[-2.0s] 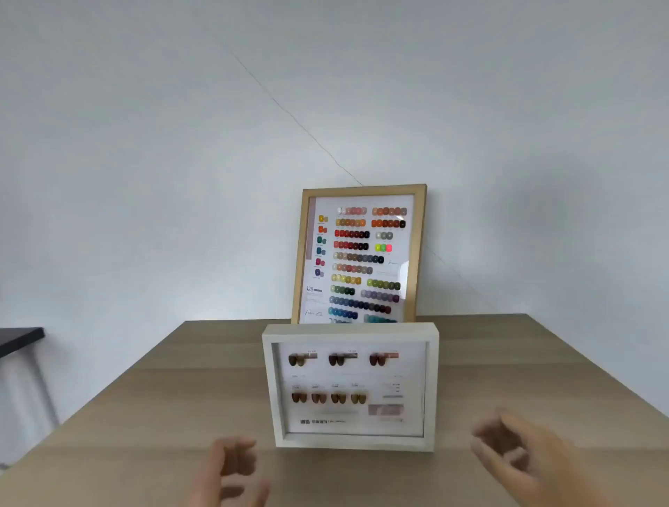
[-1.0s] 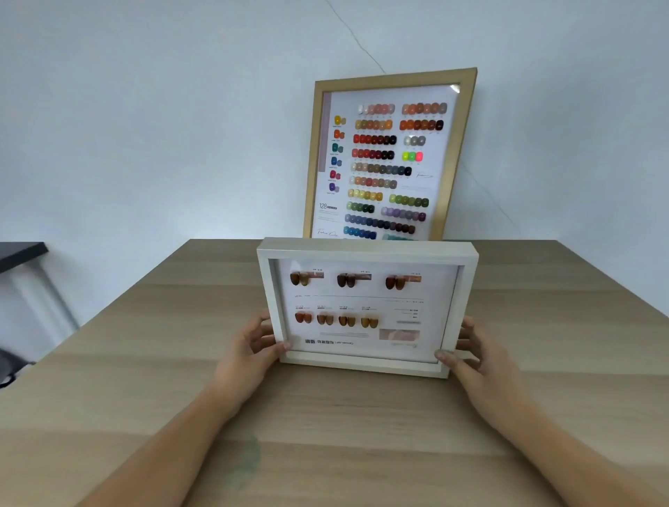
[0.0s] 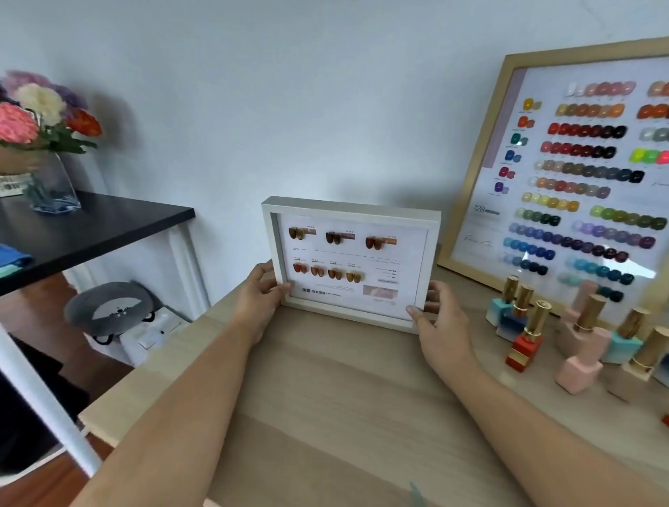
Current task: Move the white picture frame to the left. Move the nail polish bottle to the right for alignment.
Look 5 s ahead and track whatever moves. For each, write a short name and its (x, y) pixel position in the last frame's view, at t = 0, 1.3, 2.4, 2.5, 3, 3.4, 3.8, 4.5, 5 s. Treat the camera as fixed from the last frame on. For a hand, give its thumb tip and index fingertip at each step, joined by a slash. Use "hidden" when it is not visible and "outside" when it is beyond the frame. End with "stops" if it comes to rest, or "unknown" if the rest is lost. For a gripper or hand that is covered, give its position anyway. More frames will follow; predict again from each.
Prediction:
white picture frame: (348, 264) (334, 252) stops
red nail polish bottle: (526, 343) (526, 343) outside outside outside outside outside stops
red nail polish bottle: (666, 420) (666, 420) outside outside outside outside outside stops
pink nail polish bottle: (581, 366) (581, 366) (581, 366) (581, 366) (581, 366) (581, 366) (581, 366) (583, 359) outside
dark blue nail polish bottle: (663, 371) (663, 371) (663, 371) (663, 371) (663, 371) (663, 371) (663, 371) outside outside
left hand: (290, 284)/(283, 273) (534, 375)/(516, 350) outside outside outside outside outside (602, 382)/(570, 355) outside
right hand: (408, 306)/(419, 282) outside outside outside outside outside outside (661, 362)/outside outside

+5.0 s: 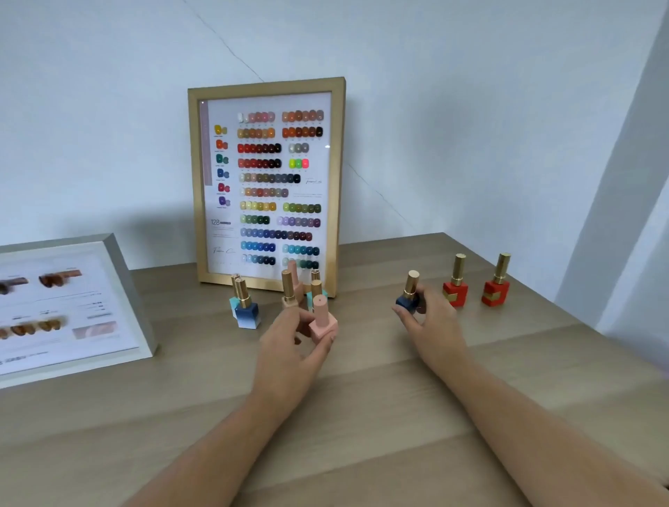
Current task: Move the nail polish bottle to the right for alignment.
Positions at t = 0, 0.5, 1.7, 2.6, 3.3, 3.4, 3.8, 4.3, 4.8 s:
pink nail polish bottle: (323, 322) (463, 306) (488, 298) stops
dark blue nail polish bottle: (409, 297) (545, 302) (533, 298) stops
beige nail polish bottle: (290, 294) (290, 294) (290, 294) (291, 300) (442, 312) (469, 317) (512, 311) stops
beige nail polish bottle: (317, 290) (317, 290) (317, 290) (319, 315) (491, 313) (523, 314) (559, 314) (550, 320) (550, 320)
left hand: (334, 336)/(323, 325) (474, 318)/(465, 310) (397, 330)/(390, 316) (301, 310)/(286, 294) (455, 327)/(442, 306) (480, 332)/(468, 309) (522, 329)/(504, 300) (503, 329)/(482, 295) (307, 300)/(291, 286)
right hand: (396, 307)/(404, 297) (524, 301)/(537, 299) (431, 324)/(449, 308) (309, 326)/(318, 306) (473, 321)/(489, 304) (505, 322)/(522, 307) (540, 319)/(559, 312) (554, 314)/(575, 300) (367, 317)/(373, 293)

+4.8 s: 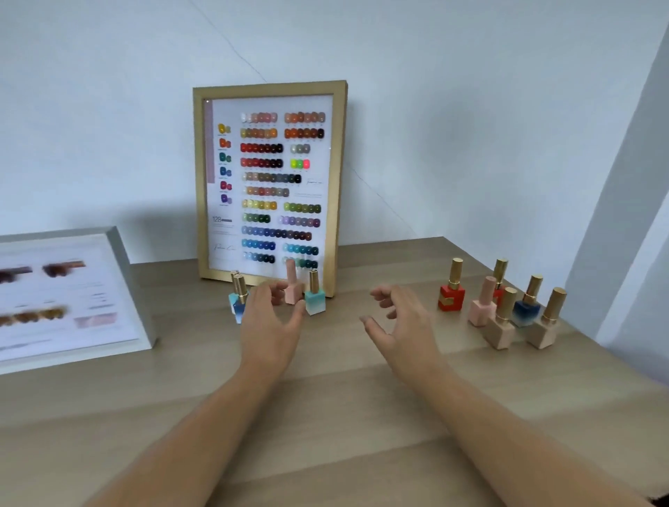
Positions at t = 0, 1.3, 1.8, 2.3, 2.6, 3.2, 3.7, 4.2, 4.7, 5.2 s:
dark blue nail polish bottle: (241, 302) (269, 301) (400, 296) (431, 301) stops
turquoise nail polish bottle: (315, 298) (341, 298) (447, 318) (464, 325) stops
turquoise nail polish bottle: (233, 298) (233, 298) (233, 298) (233, 298) (233, 298) (233, 298) (239, 294) (240, 296) (290, 307) (477, 343)
pink nail polish bottle: (293, 286) (293, 286) (293, 286) (293, 286) (293, 286) (293, 286) (289, 284) (287, 287) (330, 304) (549, 335)
left hand: (303, 298)/(287, 284) (280, 314)/(268, 293) (412, 312)/(404, 292) (441, 317)/(434, 296) (437, 315)/(417, 289) (277, 309)/(270, 301) (249, 303)/(228, 288) (243, 300)/(236, 292) (292, 312)/(287, 302) (476, 351)/(474, 331)
right hand: (361, 316)/(368, 293) (330, 308)/(340, 288) (435, 325)/(452, 301) (452, 330)/(468, 308) (457, 324)/(480, 303) (316, 326)/(322, 305) (281, 292)/(294, 268) (278, 293)/(287, 282) (320, 317)/(329, 300) (524, 343)/(543, 327)

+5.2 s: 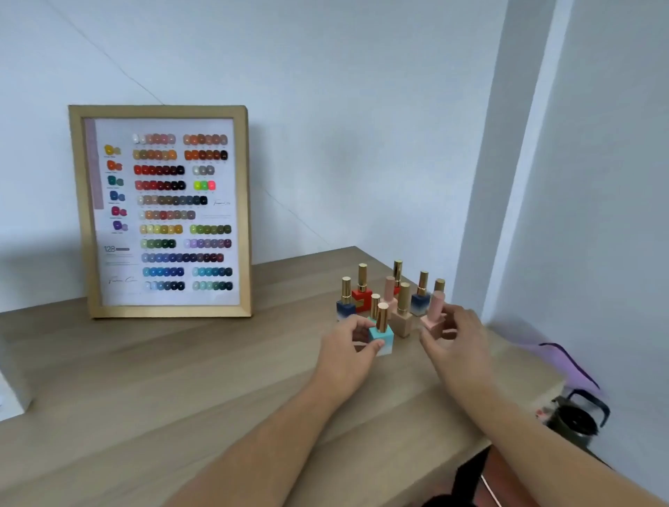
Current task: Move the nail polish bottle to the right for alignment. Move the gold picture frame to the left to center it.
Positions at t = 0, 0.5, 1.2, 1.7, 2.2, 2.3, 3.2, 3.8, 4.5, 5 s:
gold picture frame: (165, 213) (165, 213) (165, 213) (165, 213) (165, 213) (175, 212) (177, 200) stops
turquoise nail polish bottle: (382, 335) (416, 333) stops
pink nail polish bottle: (434, 318) (454, 322) (451, 327) stops
left hand: (382, 342)/(379, 325) (417, 337)/(411, 320) (350, 302)/(345, 289) (195, 288)/(182, 275) (140, 297)/(103, 288) (135, 303)/(92, 297) (110, 302)/(104, 290) (114, 296)/(110, 285) (117, 298)/(105, 286) (116, 299)/(104, 285)
right hand: (418, 328)/(430, 311) (444, 327)/(456, 314) (408, 302)/(415, 294) (268, 293)/(275, 267) (243, 279)/(259, 257) (237, 287)/(253, 266) (259, 269)/(269, 252) (258, 263)/(266, 249) stops

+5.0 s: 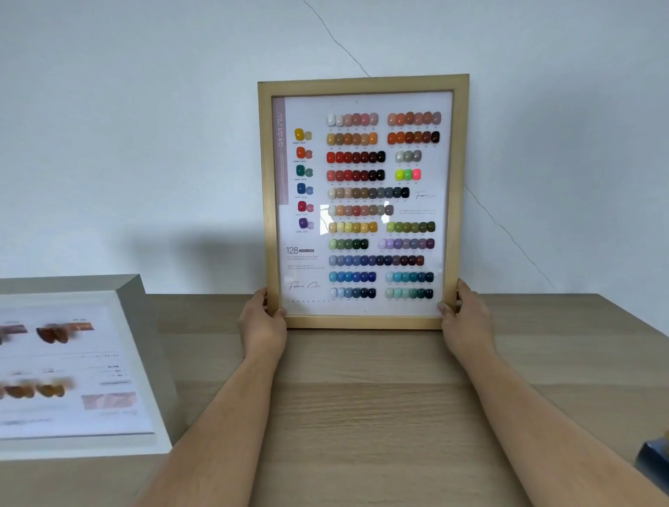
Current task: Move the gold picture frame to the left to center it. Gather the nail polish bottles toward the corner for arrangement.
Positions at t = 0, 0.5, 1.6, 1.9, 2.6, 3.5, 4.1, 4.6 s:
gold picture frame: (363, 204) (361, 203) (362, 203) (350, 217) stops
red nail polish bottle: outside outside outside outside outside outside outside (638, 327)
left hand: (280, 310)/(272, 290) (280, 309)/(268, 287) (272, 311)/(265, 276) (288, 322)/(272, 287) (515, 299)/(496, 254) outside outside (635, 293)/(642, 287)
right hand: (442, 302)/(453, 280) (440, 300)/(455, 278) (444, 302)/(455, 271) (451, 320)/(467, 291) outside outside outside outside

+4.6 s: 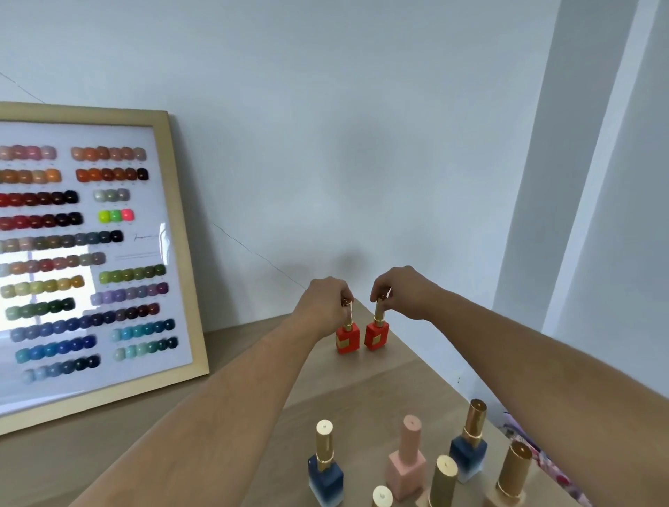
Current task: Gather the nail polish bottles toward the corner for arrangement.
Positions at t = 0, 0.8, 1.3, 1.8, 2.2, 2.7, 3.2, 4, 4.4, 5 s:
red nail polish bottle: (348, 333) (367, 333) (376, 343) stops
red nail polish bottle: (376, 329) (385, 326) (390, 322) stops
dark blue nail polish bottle: (468, 447) (468, 447) (468, 447) (471, 456) (463, 440) (398, 347) (396, 337) stops
dark blue nail polish bottle: (325, 473) (325, 473) (325, 473) (324, 482) (332, 456) (376, 347) (383, 339) (386, 338) (394, 338) (394, 338)
left hand: (344, 305)/(352, 298) (365, 301)/(369, 292) (370, 329)/(373, 322) (322, 461)/(343, 438) (341, 420)/(344, 411) (373, 326)/(375, 319) (380, 314)/(378, 308) (377, 312)/(375, 305) (379, 295)/(375, 291) (430, 411)/(426, 391)
right hand: (380, 306)/(373, 301) (387, 301)/(378, 293) (402, 315)/(401, 314) (460, 421)/(451, 412) (457, 399)/(451, 396) (398, 323)/(393, 320) (393, 308)/(388, 305) (390, 307)/(384, 302) (401, 301)/(397, 295) (508, 410)/(504, 409)

